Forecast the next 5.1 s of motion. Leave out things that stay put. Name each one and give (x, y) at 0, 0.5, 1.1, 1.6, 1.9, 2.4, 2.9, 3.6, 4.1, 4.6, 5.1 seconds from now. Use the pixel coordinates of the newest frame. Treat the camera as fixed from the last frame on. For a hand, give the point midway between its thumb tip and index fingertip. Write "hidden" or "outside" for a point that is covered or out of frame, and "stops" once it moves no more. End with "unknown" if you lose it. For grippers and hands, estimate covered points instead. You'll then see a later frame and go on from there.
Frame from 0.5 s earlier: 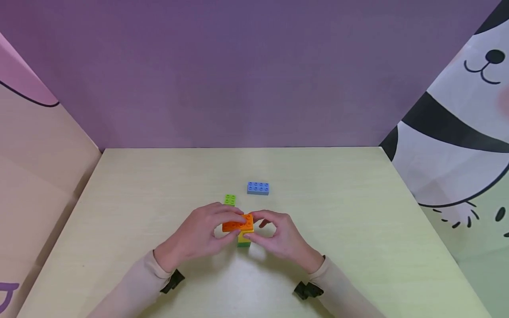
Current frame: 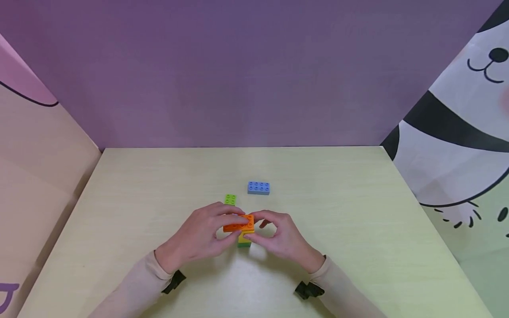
lime green square brick: (231, 200) (231, 200) (231, 200) (231, 200) (231, 200) (231, 200) (231, 200) (231, 200) (229, 201) (219, 200) (217, 209)
left hand: (255, 226) (256, 227) (256, 228) (252, 224) (252, 221) (246, 232) (245, 224) (242, 198) (242, 199) (233, 198) (232, 207)

